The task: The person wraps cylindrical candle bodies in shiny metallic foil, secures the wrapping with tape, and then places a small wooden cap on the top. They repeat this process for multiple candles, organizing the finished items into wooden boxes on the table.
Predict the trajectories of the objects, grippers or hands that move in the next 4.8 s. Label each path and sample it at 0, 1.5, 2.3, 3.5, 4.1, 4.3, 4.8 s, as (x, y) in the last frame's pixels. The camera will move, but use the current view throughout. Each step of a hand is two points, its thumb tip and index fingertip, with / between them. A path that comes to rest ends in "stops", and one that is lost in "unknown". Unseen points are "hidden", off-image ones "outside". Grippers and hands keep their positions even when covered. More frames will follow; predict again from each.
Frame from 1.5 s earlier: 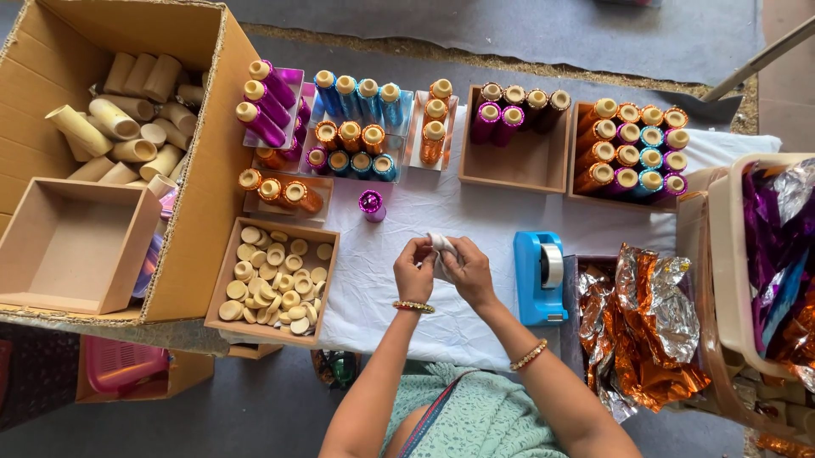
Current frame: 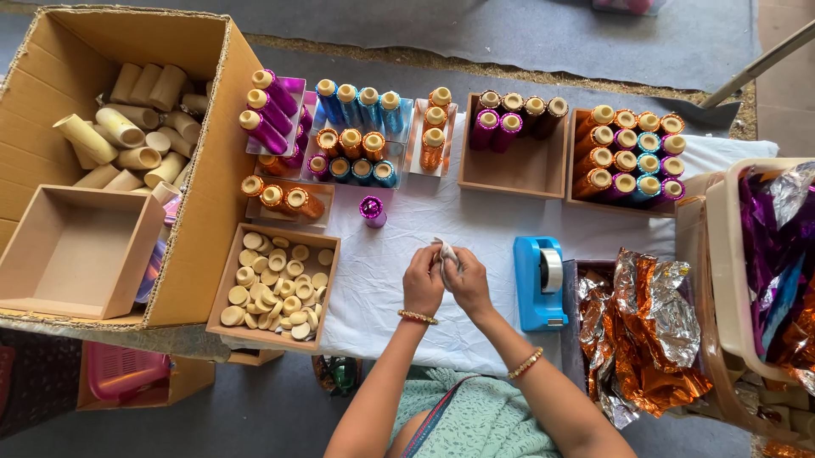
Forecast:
small white cloth: (446, 257) (443, 252) (455, 250) (452, 278) stops
round wooden cap: hidden hidden (420, 257) (370, 209) stops
left hand: (436, 263)/(441, 248) (436, 258)/(435, 248) (420, 260)/(415, 247) (387, 290)/(389, 287) stops
right hand: (446, 260)/(445, 250) (445, 258)/(444, 247) (445, 278)/(446, 247) (371, 215)/(364, 200) (376, 217)/(365, 207) (372, 221)/(361, 204) (371, 214)/(369, 214)

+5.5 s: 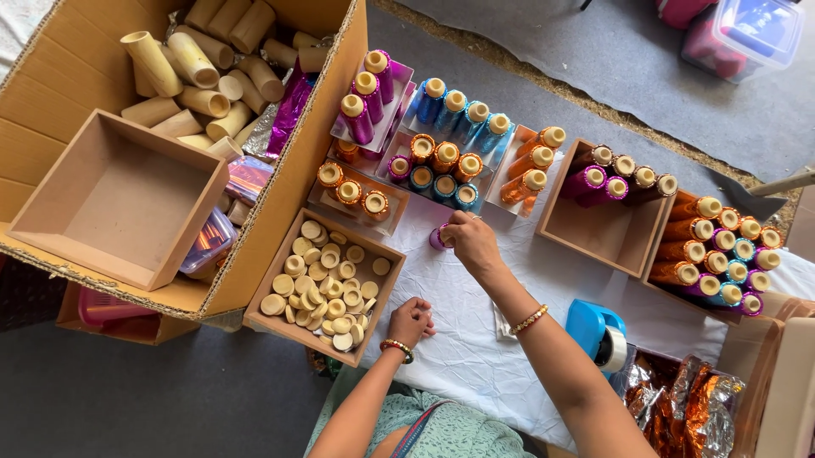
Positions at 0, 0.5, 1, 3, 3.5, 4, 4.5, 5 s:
round wooden cap: (446, 234) (455, 238) (610, 231) (639, 204) stops
purple foil-wrapped candle: (439, 238) (439, 238) (588, 232) (628, 211) stops
left hand: (430, 312)/(431, 309) (433, 314)/(433, 310) (426, 313)/(426, 309) (419, 313)/(418, 312) (412, 310)/(411, 307) (408, 314)/(407, 306) (418, 358)/(429, 345) (480, 446)/(496, 446)
right hand: (447, 236)/(444, 237) (446, 261)/(449, 216) (587, 244)/(609, 209) unknown

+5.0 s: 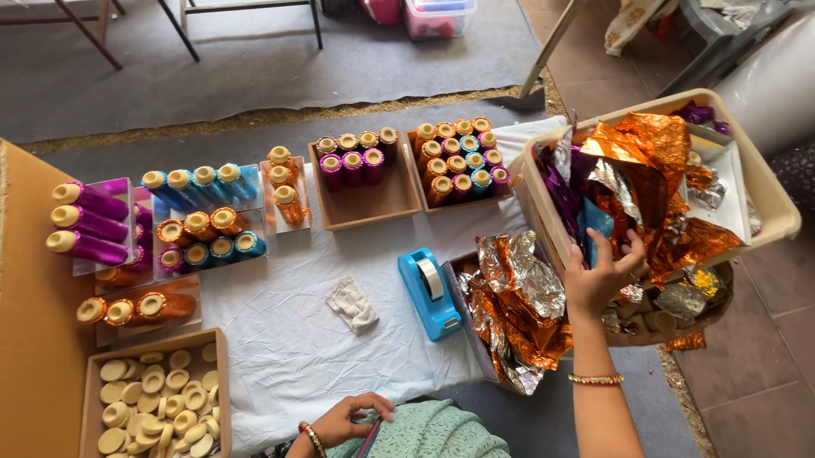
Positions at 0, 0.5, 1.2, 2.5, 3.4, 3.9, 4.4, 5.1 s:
purple and silver foil sheet: hidden hidden hidden (591, 228) (496, 244) (315, 287) (329, 293) (363, 256)
left hand: (376, 429)/(390, 418) (349, 386)/(355, 372) (346, 404)/(350, 382) (425, 342)/(434, 328) (451, 264)/(446, 245) (308, 315)/(302, 310) (335, 306)/(329, 296) (349, 280)/(345, 266)
right hand: (576, 246)/(589, 234) (561, 251)/(566, 236) (583, 227)/(599, 219) (585, 233)/(606, 224) (478, 310)/(485, 297) (405, 310)/(401, 298) (414, 284)/(427, 242) (421, 287)/(438, 240)

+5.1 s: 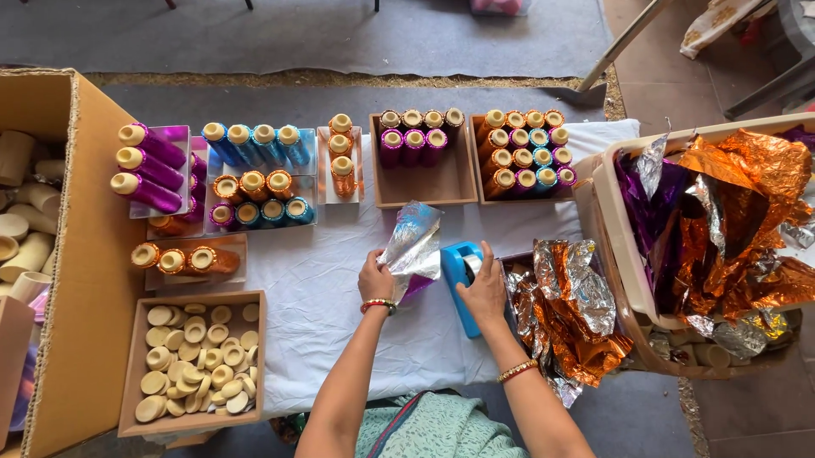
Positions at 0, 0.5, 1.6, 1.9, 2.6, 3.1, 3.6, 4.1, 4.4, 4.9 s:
small white cloth: (386, 287) (386, 287) (386, 287) (386, 287) (399, 301) (387, 302) (353, 307) (356, 304) (359, 299) (365, 304)
purple and silver foil sheet: (413, 248) (429, 247) (442, 254) (430, 254) (451, 249) stops
left hand: (384, 266)/(382, 252) (406, 253)/(401, 236) (447, 295)/(458, 274) (436, 275)/(445, 266) (393, 290)/(388, 251) (380, 306)/(385, 299) (222, 334)/(220, 329) (226, 304)/(225, 297) (85, 280)/(84, 272) (70, 204)/(64, 192)
right hand: (460, 285)/(486, 241) (466, 291)/(507, 259) (470, 298)/(509, 273) (468, 290)/(501, 260) (447, 283)/(461, 262) (398, 308)/(396, 280) (372, 313)/(367, 303) (363, 303)/(361, 301) (358, 300)/(368, 292) (363, 310)/(377, 290)

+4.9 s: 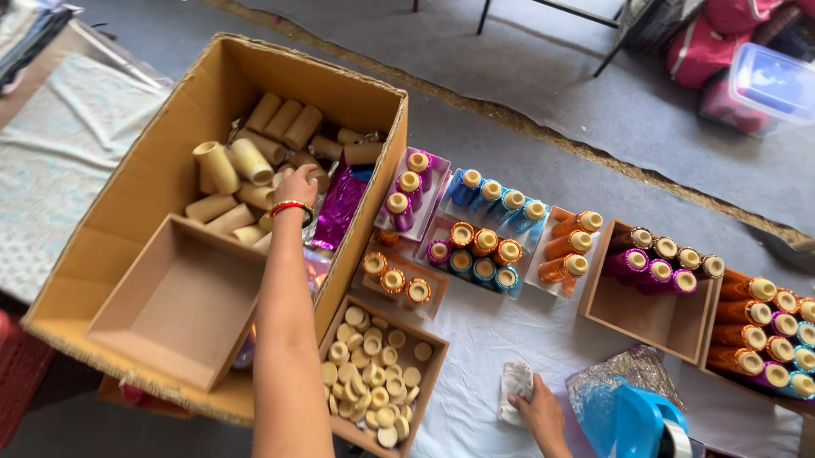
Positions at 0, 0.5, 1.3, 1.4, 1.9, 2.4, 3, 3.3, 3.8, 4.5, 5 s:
small white cloth: (514, 391) (523, 395) (599, 418) (607, 418) (553, 448) (574, 428) (561, 433) (555, 435) (556, 436) (560, 442) (551, 440)
bare beige cylinder: hidden (310, 173) (527, 383) (552, 420) (540, 420) (548, 425) (559, 430) (565, 433) (567, 435) (573, 444) (564, 441)
left hand: (314, 180)/(312, 166) (324, 177)/(289, 161) (534, 383)/(525, 334) (557, 419)/(546, 370) (537, 401)/(562, 406) (562, 453)/(573, 423) (544, 435)/(580, 411) outside/(573, 412) outside/(572, 415) outside/(575, 411) outside/(571, 417)
right hand: (510, 396)/(530, 381) (519, 400)/(537, 385) (592, 421)/(600, 403) (596, 432)/(604, 411) (585, 451)/(589, 426) (560, 420)/(566, 425) (569, 427)/(571, 432) (578, 437)/(576, 434) (578, 442)/(574, 435) (588, 448)/(582, 438) (579, 443)/(572, 433)

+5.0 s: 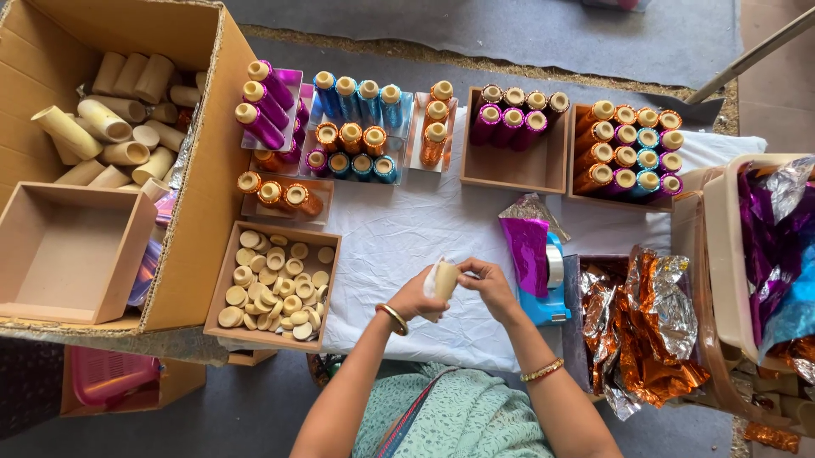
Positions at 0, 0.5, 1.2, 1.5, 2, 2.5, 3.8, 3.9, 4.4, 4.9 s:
small white cloth: (430, 282) (438, 283) (440, 271) (439, 275) (426, 277) (421, 280) (404, 253) (401, 252) (403, 251) (410, 251)
left hand: (447, 308)/(449, 262) (445, 310)/(450, 265) (448, 304)/(452, 256) (443, 303)/(447, 252) (447, 304)/(451, 269) (433, 291)/(434, 288) (412, 246)/(417, 241) stops
right hand: (455, 278)/(451, 274) (455, 281)/(451, 277) (459, 273)/(454, 268) (459, 276)/(454, 271) (460, 274)/(458, 266) (438, 286)/(443, 253) (432, 290)/(429, 265) (423, 296)/(430, 259) stops

